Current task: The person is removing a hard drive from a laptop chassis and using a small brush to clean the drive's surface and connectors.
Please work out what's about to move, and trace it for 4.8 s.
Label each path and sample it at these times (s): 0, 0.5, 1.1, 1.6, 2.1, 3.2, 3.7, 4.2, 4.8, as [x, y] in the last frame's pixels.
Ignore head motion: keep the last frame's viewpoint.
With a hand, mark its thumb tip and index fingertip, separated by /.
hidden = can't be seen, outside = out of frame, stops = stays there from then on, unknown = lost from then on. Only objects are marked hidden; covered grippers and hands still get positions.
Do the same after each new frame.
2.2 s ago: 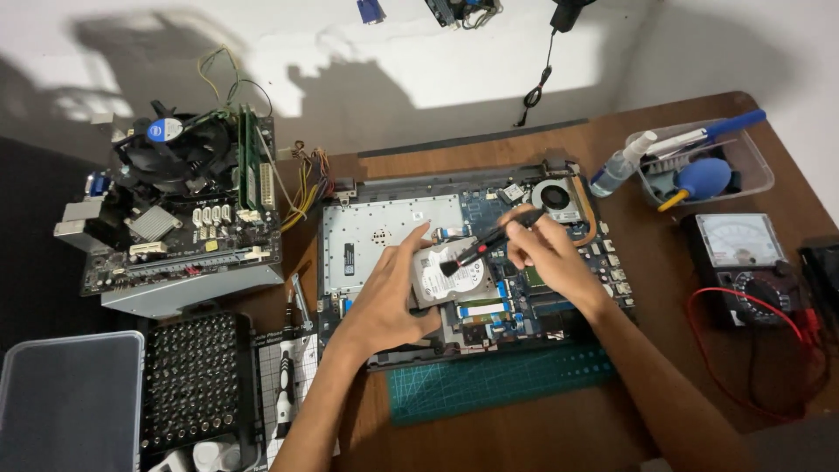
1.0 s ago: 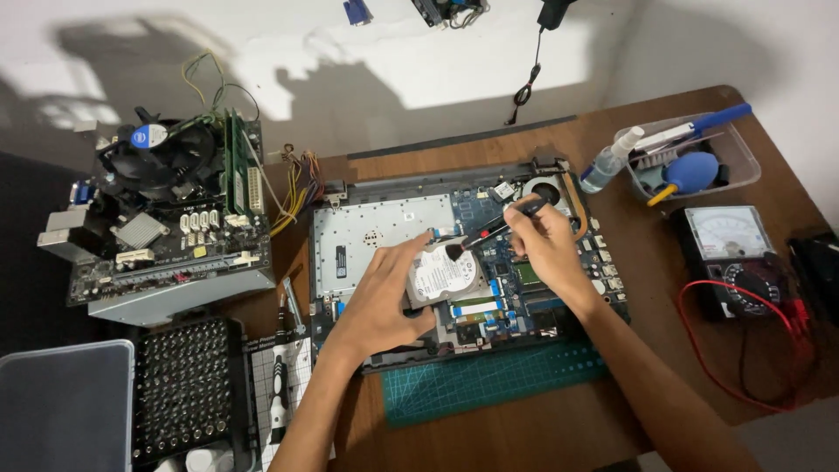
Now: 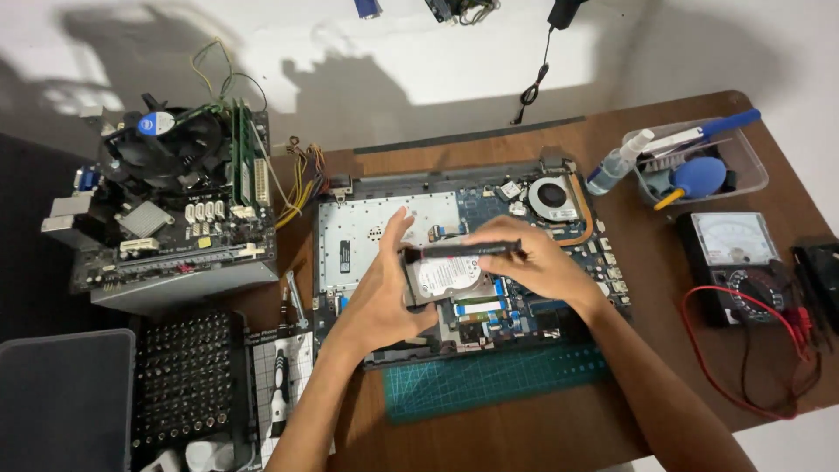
small black brush with red mark: [463, 250] [467, 266] [469, 263] [509, 231] [516, 225] [506, 228] [504, 229] [515, 219] [521, 241]
left hand: [432, 315]/[404, 211] [429, 319]/[409, 218] [429, 319]/[414, 222] [430, 313]/[448, 255] [437, 310]/[450, 256] [427, 313]/[438, 247] [419, 317]/[438, 247] [438, 320]/[416, 225] [434, 319]/[420, 236]
right hand: [481, 262]/[463, 244] [486, 266]/[470, 248] [487, 256]/[472, 255] [523, 209]/[520, 205] [499, 237]/[521, 200] [495, 242]/[504, 212] [494, 242]/[503, 214] [501, 230]/[517, 209] [509, 237]/[518, 235]

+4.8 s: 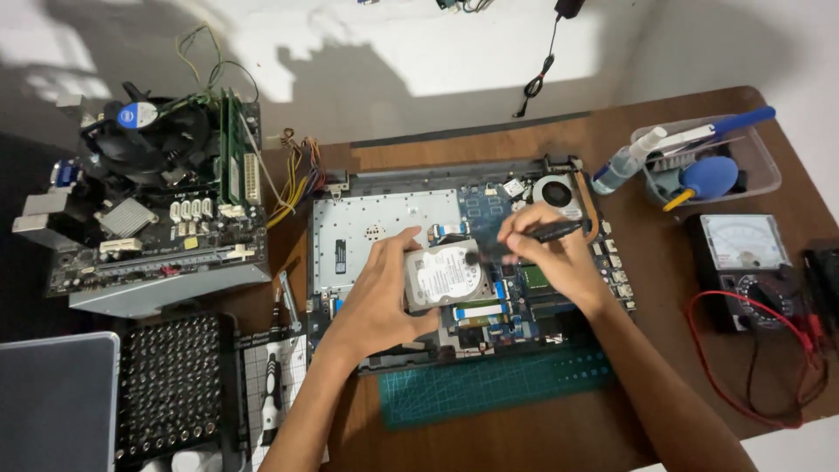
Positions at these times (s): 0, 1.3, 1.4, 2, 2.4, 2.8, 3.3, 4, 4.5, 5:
small black brush with red mark: [524, 241] [537, 249] [541, 248] [512, 255] [510, 255] [520, 253] [512, 238] stops
left hand: [432, 322]/[418, 235] [428, 316]/[424, 240] [431, 317]/[423, 241] [434, 319]/[413, 224] [432, 312]/[418, 221] [433, 315]/[420, 231] [441, 310]/[422, 234] stops
right hand: [512, 237]/[521, 235] [530, 213]/[525, 222] [539, 217]/[536, 217] [502, 244]/[501, 247] [501, 246]/[505, 253] [520, 217]/[512, 246] [520, 217]/[513, 235] [516, 220]/[509, 233] [510, 219]/[511, 235] [508, 225]/[516, 233]

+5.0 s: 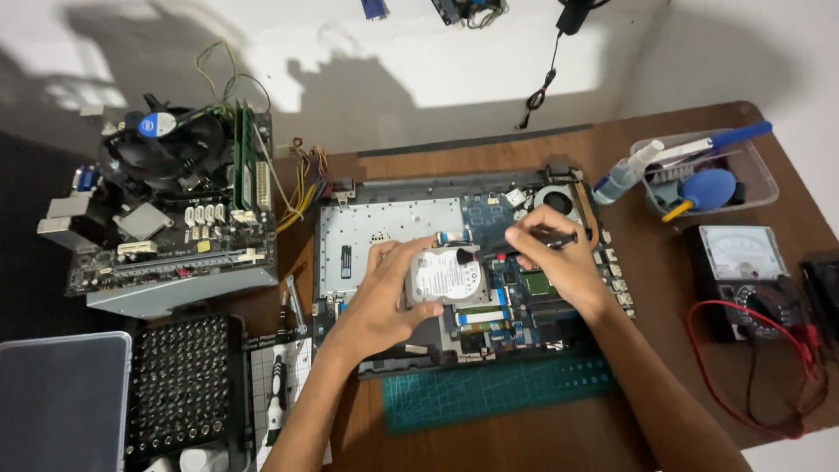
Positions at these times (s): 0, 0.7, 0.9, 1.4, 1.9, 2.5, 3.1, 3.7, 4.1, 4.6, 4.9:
small black brush with red mark: [518, 245] [529, 253] [530, 251] [516, 257] [511, 254] [505, 255] [502, 256] [507, 245] stops
right hand: [510, 234]/[518, 242] [529, 215]/[531, 232] [534, 209]/[531, 239] [519, 235]/[512, 250] [507, 242]/[507, 247] [517, 231]/[499, 248] [508, 256]/[501, 244] [516, 224]/[503, 240] [521, 222]/[506, 238] [531, 214]/[518, 232] [524, 219]/[516, 233]

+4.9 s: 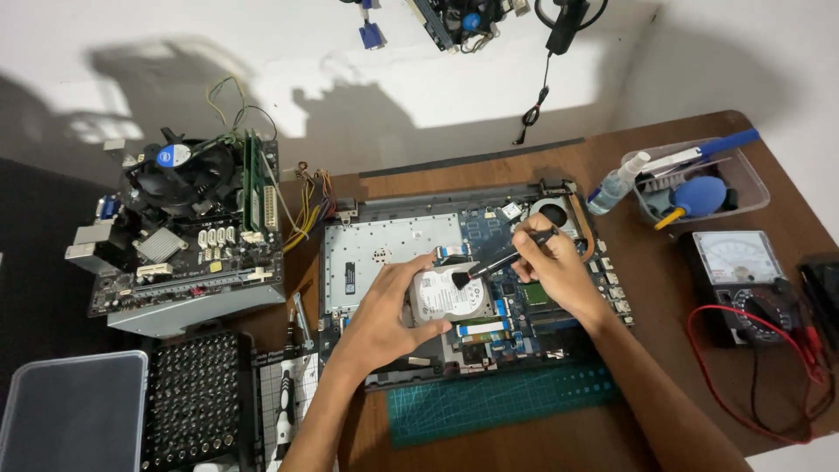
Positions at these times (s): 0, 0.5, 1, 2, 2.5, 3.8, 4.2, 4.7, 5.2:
small black brush with red mark: [506, 257] [500, 256] [498, 255] [474, 271] [474, 272] [522, 269] [521, 249] [491, 253] [494, 257]
left hand: [443, 328]/[429, 260] [443, 331]/[427, 260] [425, 336]/[433, 264] [425, 341]/[425, 256] [426, 340]/[425, 254] [427, 339]/[430, 259] [427, 337]/[429, 258] [431, 333]/[430, 257] [434, 333]/[429, 257]
right hand: [518, 231]/[512, 245] [518, 236]/[509, 247] [516, 241]/[505, 245] [491, 273]/[479, 258] [486, 278]/[473, 265] [528, 225]/[520, 255] [542, 214]/[525, 238] [507, 249]/[498, 246] [500, 268]/[495, 251]

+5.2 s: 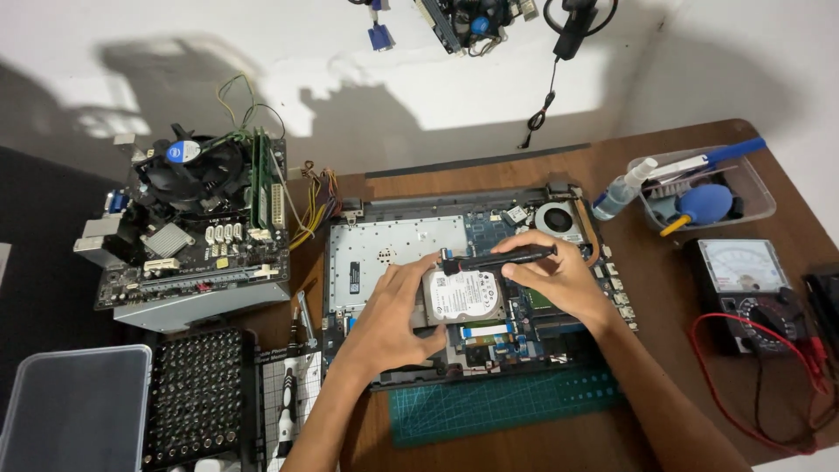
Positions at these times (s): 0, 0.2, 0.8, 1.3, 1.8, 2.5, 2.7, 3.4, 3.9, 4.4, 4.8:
small black brush with red mark: [499, 260] [500, 258] [482, 282] [483, 276] [484, 272] [482, 266] [483, 266] [492, 260] [505, 247] [535, 239] [534, 245]
left hand: [438, 334]/[435, 258] [437, 334]/[434, 258] [435, 334]/[434, 258] [437, 334]/[434, 257] [437, 334]/[434, 258] [437, 334]/[432, 256] [436, 335]/[430, 256] [438, 335]/[428, 252] [443, 331]/[447, 275] stops
right hand: [506, 271]/[501, 254] [506, 264]/[498, 253] [487, 297]/[477, 271] [489, 284]/[477, 266] [489, 281]/[476, 263] [493, 277]/[476, 257] [496, 273]/[483, 255] [511, 259]/[507, 251] [513, 249]/[510, 238] [543, 225]/[542, 227] [538, 228]/[539, 235]

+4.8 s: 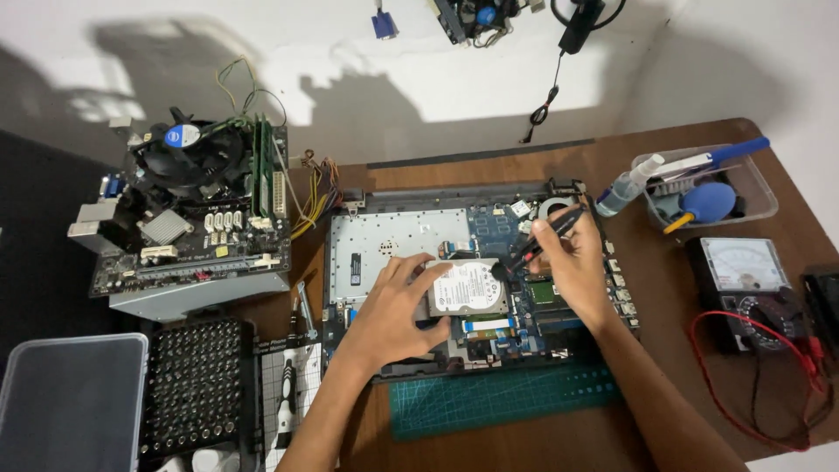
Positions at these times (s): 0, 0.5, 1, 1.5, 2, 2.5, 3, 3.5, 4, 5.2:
small black brush with red mark: [539, 240] [525, 265] [502, 280] [495, 282] [487, 291] [481, 268] [481, 265] [507, 244] [536, 244] [527, 264]
left hand: [444, 324]/[451, 269] [446, 321]/[452, 269] [445, 322]/[450, 270] [445, 325]/[447, 264] [444, 328]/[440, 254] [440, 325]/[437, 249] [441, 326]/[437, 249] [442, 324]/[441, 253] [442, 324]/[453, 273] [442, 323]/[457, 272]
right hand: [543, 222]/[544, 229] [520, 249]/[522, 252] [510, 278]/[500, 267] [510, 288]/[500, 265] [493, 300]/[483, 277] [502, 281]/[487, 260] [508, 270]/[491, 257] [527, 233]/[512, 236] [554, 220]/[543, 247] [525, 234]/[530, 258]

